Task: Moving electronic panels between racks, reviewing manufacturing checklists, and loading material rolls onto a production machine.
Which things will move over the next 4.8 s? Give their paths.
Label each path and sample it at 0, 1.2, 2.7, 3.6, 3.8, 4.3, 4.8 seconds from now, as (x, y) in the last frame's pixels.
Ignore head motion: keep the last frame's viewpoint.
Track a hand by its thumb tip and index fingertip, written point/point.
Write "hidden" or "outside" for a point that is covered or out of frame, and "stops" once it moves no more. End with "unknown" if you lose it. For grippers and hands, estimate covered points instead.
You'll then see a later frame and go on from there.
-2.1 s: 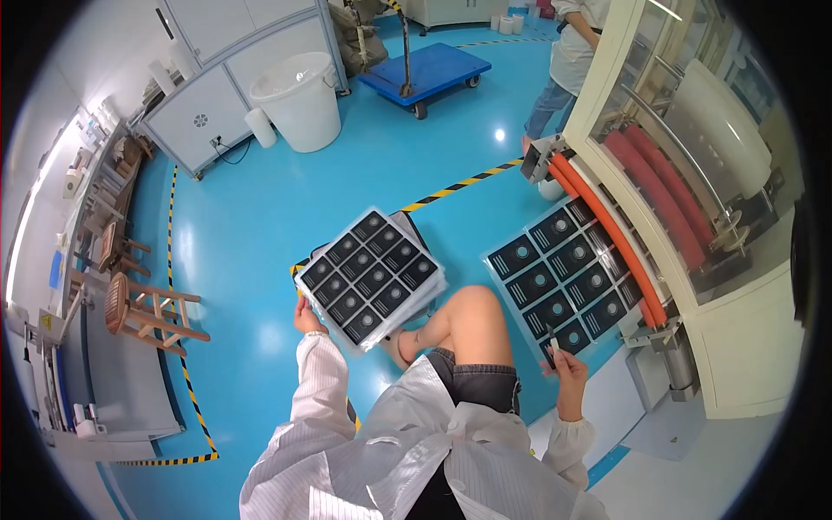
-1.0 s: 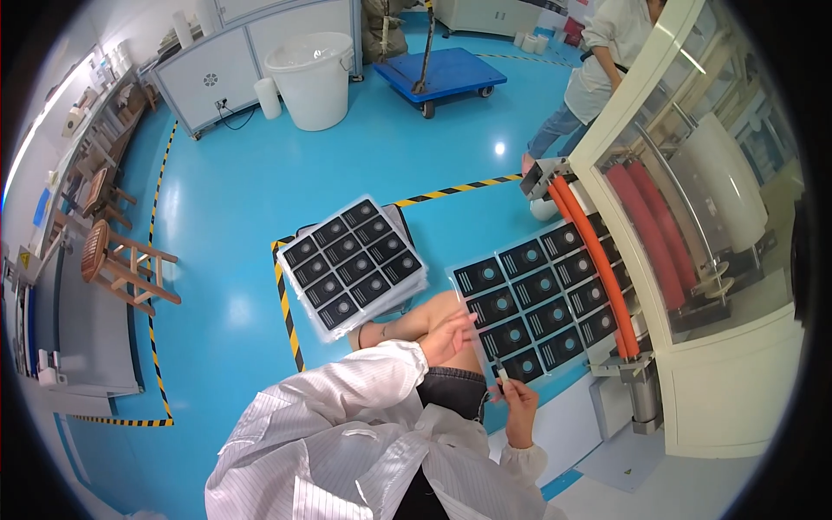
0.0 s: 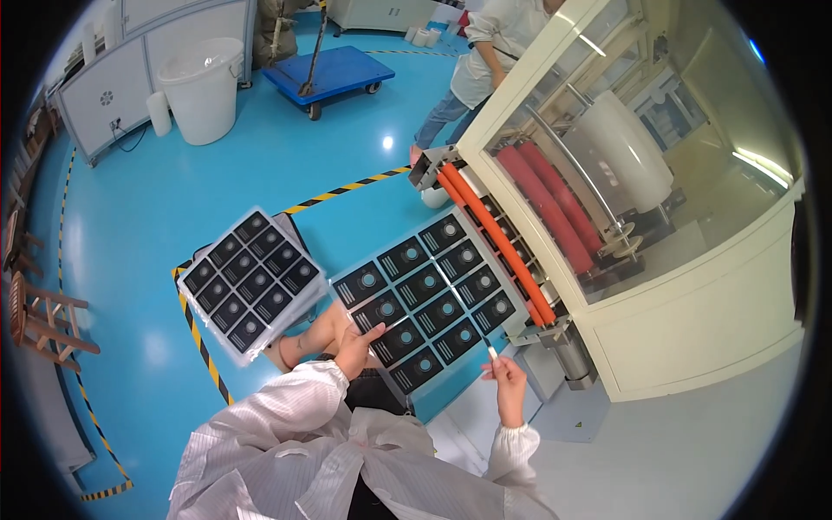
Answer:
small white-handled knife: (491, 351) (444, 222) (483, 366) (478, 344) (482, 340) (494, 326) (492, 317)
clear sheet of black panels: (424, 304) (402, 321) (339, 289) (255, 275) (251, 285) (258, 277) (256, 278)
clear sheet of black panels: (508, 244) (508, 244) (508, 244) (508, 244) (508, 244) (438, 284) (412, 300)
left hand: (381, 326)/(385, 316) (369, 344)/(369, 332) (297, 315)/(288, 291) (216, 295)/(210, 290) (220, 318)/(203, 317) (221, 304)/(202, 297) (221, 308)/(203, 303)
right hand: (498, 361)/(490, 359) (453, 230)/(446, 221) (495, 369)/(487, 364) (487, 350)/(485, 346) (490, 346)/(490, 340) (499, 332)/(497, 328) (498, 324)/(489, 322)

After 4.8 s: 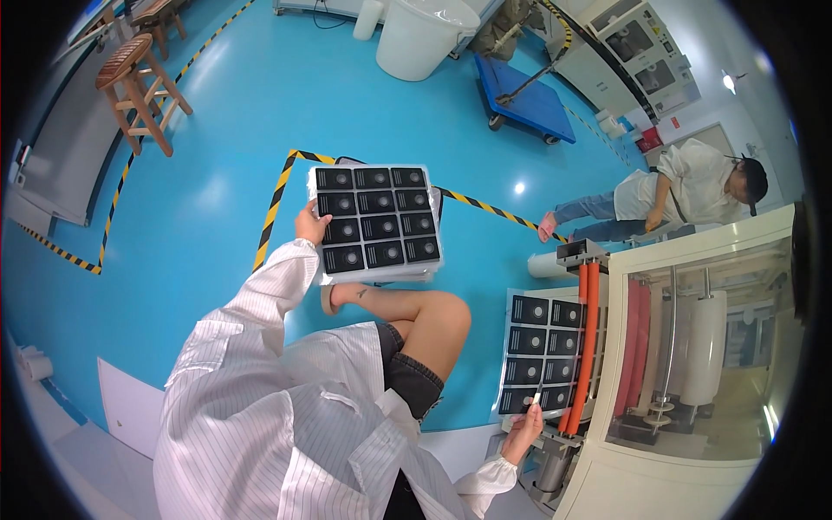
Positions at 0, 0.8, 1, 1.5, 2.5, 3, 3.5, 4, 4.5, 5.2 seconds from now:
small white-handled knife: (537, 398) (524, 403) (519, 403) (510, 406) (489, 405) (469, 404) (462, 419) (570, 329) (561, 303) (539, 310)
clear sheet of black panels: (556, 356) (548, 354) (545, 352) (538, 355) (520, 356) (520, 357) (513, 356) (503, 359) (491, 353) (476, 352)
left hand: (328, 217)/(315, 200) (419, 263)/(418, 233) (419, 264)/(431, 246) unknown
right hand: (537, 406)/(531, 400) (523, 411)/(517, 406) (520, 412)/(514, 406) (511, 414)/(505, 408) (491, 413)/(484, 408) (472, 412)/(466, 405) (472, 424)/(464, 419) (565, 339)/(573, 329) (554, 319)/(562, 308) (533, 334)/(538, 315)

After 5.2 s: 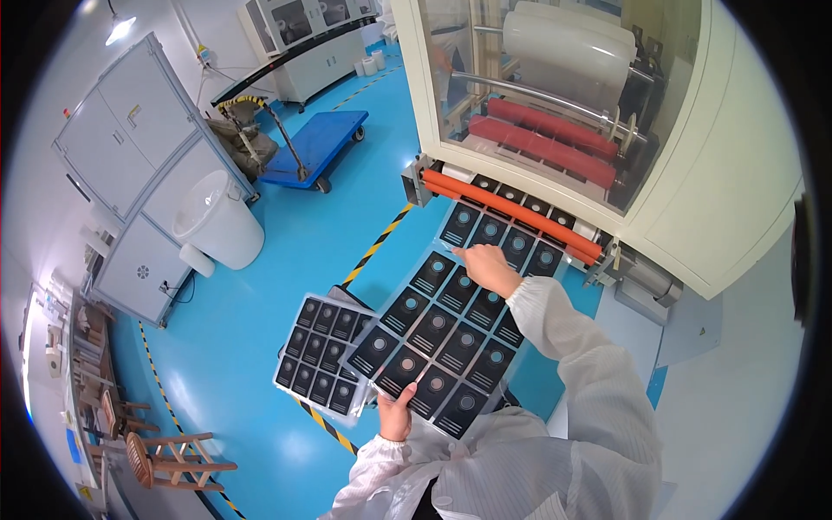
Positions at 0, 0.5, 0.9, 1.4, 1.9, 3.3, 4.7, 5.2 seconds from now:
small white-handled knife: (452, 250) (535, 305) (548, 333) (557, 295) (540, 302) (528, 325) (518, 348) (502, 371)
clear sheet of black panels: (442, 343) (440, 347) (362, 339) (261, 313) (309, 344) (327, 355) stops
clear sheet of black panels: (508, 231) (508, 231) (508, 231) (508, 231) (493, 254) (476, 280) (460, 301) (458, 308)
left hand: (415, 386)/(397, 366) (410, 397)/(395, 377) (343, 391)/(327, 375) (259, 374)/(239, 362) (298, 379)/(285, 370) (354, 347)/(343, 333) (428, 339)/(446, 327) (437, 339)/(440, 328)
right hand: (474, 264)/(458, 252) (550, 316)/(536, 305) (559, 336)/(555, 332) (560, 300)/(557, 297) (546, 303)/(540, 301) (533, 328)/(525, 327) (524, 352)/(515, 351) (510, 372)/(501, 371)

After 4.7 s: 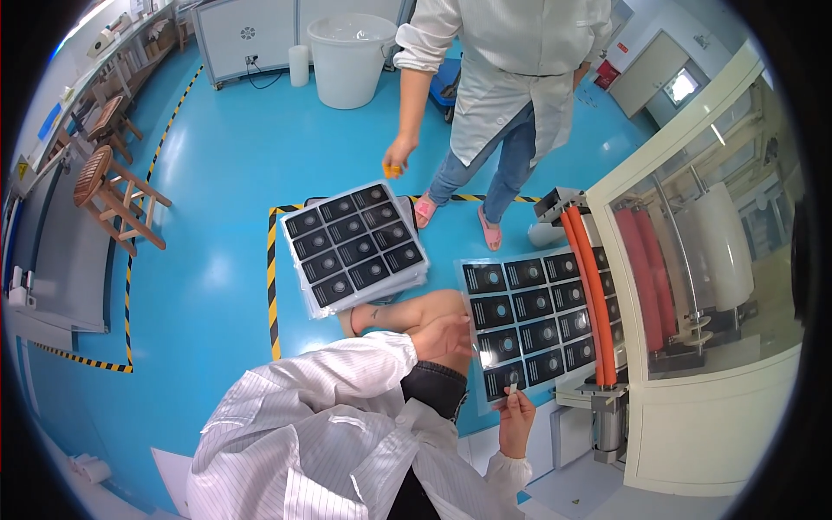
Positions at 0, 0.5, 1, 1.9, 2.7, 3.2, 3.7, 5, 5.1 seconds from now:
small white-handled knife: (512, 389) (486, 394) (565, 339) (551, 254) (558, 374) (518, 399) (542, 371) (537, 368) (533, 367)
clear sheet of black panels: (534, 321) (515, 324) (503, 324) (487, 324) (480, 332) (393, 222) (373, 221) (354, 243) (356, 241)
clear sheet of black panels: hidden hidden (589, 305) (589, 305) (589, 305) (589, 305) (589, 305) (566, 313) (566, 310)
left hand: (463, 318)/(482, 322) (466, 323)/(473, 317) (453, 326)/(455, 319) (440, 330)/(446, 316) (423, 332)/(423, 313) (360, 202)/(357, 179) (321, 216)/(321, 201) (291, 247)/(291, 243) (288, 249)/(290, 244)
right hand: (514, 395)/(508, 389) (491, 400)/(485, 393) (564, 353)/(564, 343) (553, 274)/(550, 256) (559, 388)/(556, 376) (526, 405)/(523, 405) (547, 378)/(548, 375) (543, 375)/(534, 371) (539, 375)/(530, 370)

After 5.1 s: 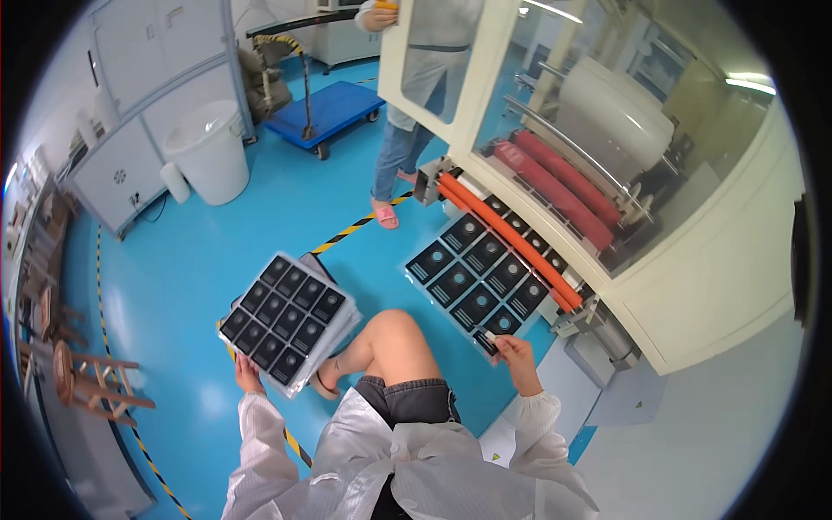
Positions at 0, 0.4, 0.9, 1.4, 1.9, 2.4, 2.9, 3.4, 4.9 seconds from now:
small white-handled knife: (491, 337) (480, 344) (471, 352) (467, 359) (470, 376) (500, 356) (496, 353) (494, 348) (446, 232)
clear sheet of black panels: (484, 273) (479, 280) (473, 283) (471, 286) (463, 290) (458, 298) (453, 305) (450, 309) (416, 330)
left hand: (241, 354)/(241, 348) (236, 366)/(226, 359) (288, 329)/(282, 315) (426, 312)/(432, 309) (431, 321)/(431, 312) (425, 329)/(422, 312) (416, 336)/(417, 323) (408, 343)/(405, 325) (381, 360)/(382, 347)
right hand: (501, 340)/(491, 340) (489, 348)/(480, 348) (482, 355)/(472, 357) (478, 364)/(468, 364) (481, 378)/(471, 376) (510, 361)/(499, 363) (505, 359)/(497, 360) (503, 356)/(496, 352) (455, 241)/(447, 235)

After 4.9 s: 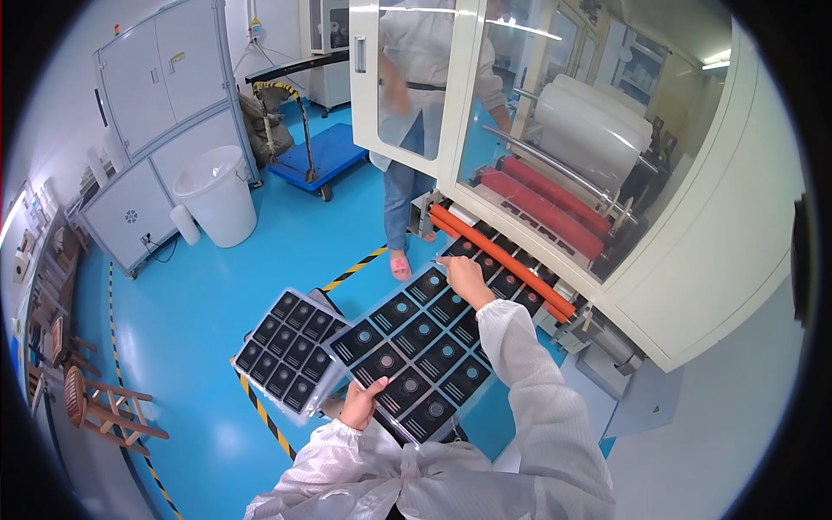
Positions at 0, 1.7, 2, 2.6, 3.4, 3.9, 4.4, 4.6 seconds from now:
small white-handled knife: (441, 260) (513, 376) (512, 345) (499, 339) (486, 352) (473, 364) (465, 373) (465, 378)
clear sheet of black panels: (416, 351) (290, 330) (295, 352) stops
clear sheet of black panels: (498, 270) (498, 270) (498, 270) (452, 292) (436, 310) (460, 304) (461, 303) (453, 302)
left hand: (385, 380)/(386, 369) (268, 366)/(259, 354) (267, 379)/(262, 378) (267, 381)/(267, 391) (384, 346)/(391, 341) (441, 322)/(440, 314) (435, 333)/(433, 326) (433, 334)/(431, 323)
right hand: (450, 268)/(442, 262) (524, 381)/(523, 380) (517, 348)/(516, 345) (508, 342)/(499, 344) (495, 356)/(487, 358) (484, 369)/(476, 370) (475, 377)/(467, 377) (474, 380)/(466, 380)

